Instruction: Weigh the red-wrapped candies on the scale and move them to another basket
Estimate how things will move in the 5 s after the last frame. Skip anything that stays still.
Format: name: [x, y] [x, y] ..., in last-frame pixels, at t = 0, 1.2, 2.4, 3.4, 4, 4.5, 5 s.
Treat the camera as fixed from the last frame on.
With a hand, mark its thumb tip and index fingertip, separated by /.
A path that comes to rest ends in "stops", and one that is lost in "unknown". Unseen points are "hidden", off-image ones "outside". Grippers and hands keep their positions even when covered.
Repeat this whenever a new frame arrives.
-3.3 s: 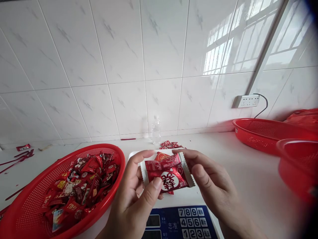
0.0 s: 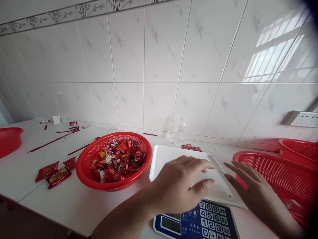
long red and white spotted candy: hidden hidden [183, 179] [224, 200] [242, 210] [244, 209] [211, 184]
small dark red and black candy: hidden hidden [182, 166] [190, 163] stops
right hand: [226, 175]/[223, 165] [228, 193]/[219, 189] [227, 187]/[219, 184] [240, 201]/[243, 220] [261, 219]/[252, 234] [253, 215]/[250, 232] [221, 194]/[218, 191]

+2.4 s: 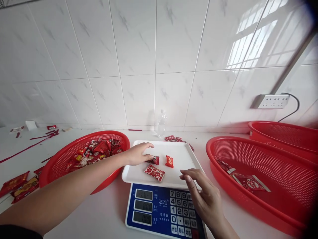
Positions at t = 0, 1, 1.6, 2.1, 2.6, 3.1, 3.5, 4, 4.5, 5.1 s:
long red and white spotted candy: [155, 173] [180, 190] [191, 198] [192, 198] [172, 176] [159, 160] [159, 160] hidden hidden [169, 167]
red candy packet with white round logo: hidden hidden hidden hidden hidden hidden [126, 137] [170, 171] [161, 159] [159, 162]
left hand: [154, 158]/[155, 149] [188, 197]/[187, 176] [188, 202]/[192, 182] [190, 203]/[193, 185] [171, 179]/[174, 178] [125, 142]/[126, 141] [125, 135]/[125, 137] [168, 164]/[162, 164] [169, 159]/[161, 146] [175, 173]/[174, 168]
right hand: [186, 176]/[181, 174] [192, 190]/[195, 206] [203, 206]/[197, 220] [198, 202]/[195, 219] [182, 183]/[178, 182] [181, 182]/[179, 181] [179, 182]/[176, 181] [181, 180]/[177, 172] [183, 178]/[179, 169] [183, 178]/[181, 168]

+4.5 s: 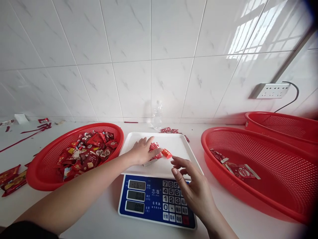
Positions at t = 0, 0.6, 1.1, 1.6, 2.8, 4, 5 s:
red candy packet with white round logo: [155, 150] [153, 154] [151, 158] stops
small red candy sachet with pale border: hidden hidden hidden hidden [130, 146] [138, 157] [138, 157]
left hand: [163, 150]/[155, 137] [168, 164]/[167, 159] [105, 164]/[105, 155] [103, 166]/[107, 159] [124, 147]/[128, 142] [144, 140]/[147, 137] [144, 145]/[145, 140]
right hand: [174, 169]/[171, 161] [175, 169]/[173, 159] [174, 171]/[173, 161] [174, 173]/[172, 165] [175, 172]/[170, 166] stops

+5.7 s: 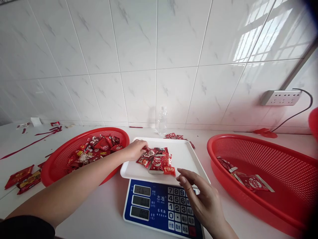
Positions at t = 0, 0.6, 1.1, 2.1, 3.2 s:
left hand: [145, 150]/[148, 151] [160, 147]/[161, 138] [168, 158]/[166, 160] [158, 147]/[160, 167] [158, 154]/[163, 155]
right hand: [182, 177]/[176, 172] [187, 174]/[178, 174] [168, 146]/[171, 168] [168, 148]/[169, 171] [170, 155]/[167, 160]

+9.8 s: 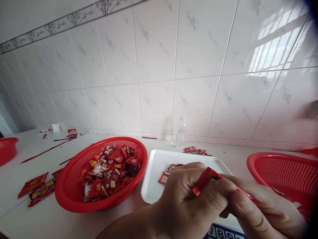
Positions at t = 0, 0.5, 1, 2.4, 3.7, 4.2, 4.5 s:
red candy with cartoon face: [226, 185] [232, 195] [225, 193] [229, 187] [230, 182] stops
left hand: [251, 187]/[222, 215] [229, 181]/[222, 215] [246, 191]/[210, 205] [242, 183]/[233, 208] [243, 184]/[232, 206] [224, 176]/[246, 203] [234, 181]/[223, 207]

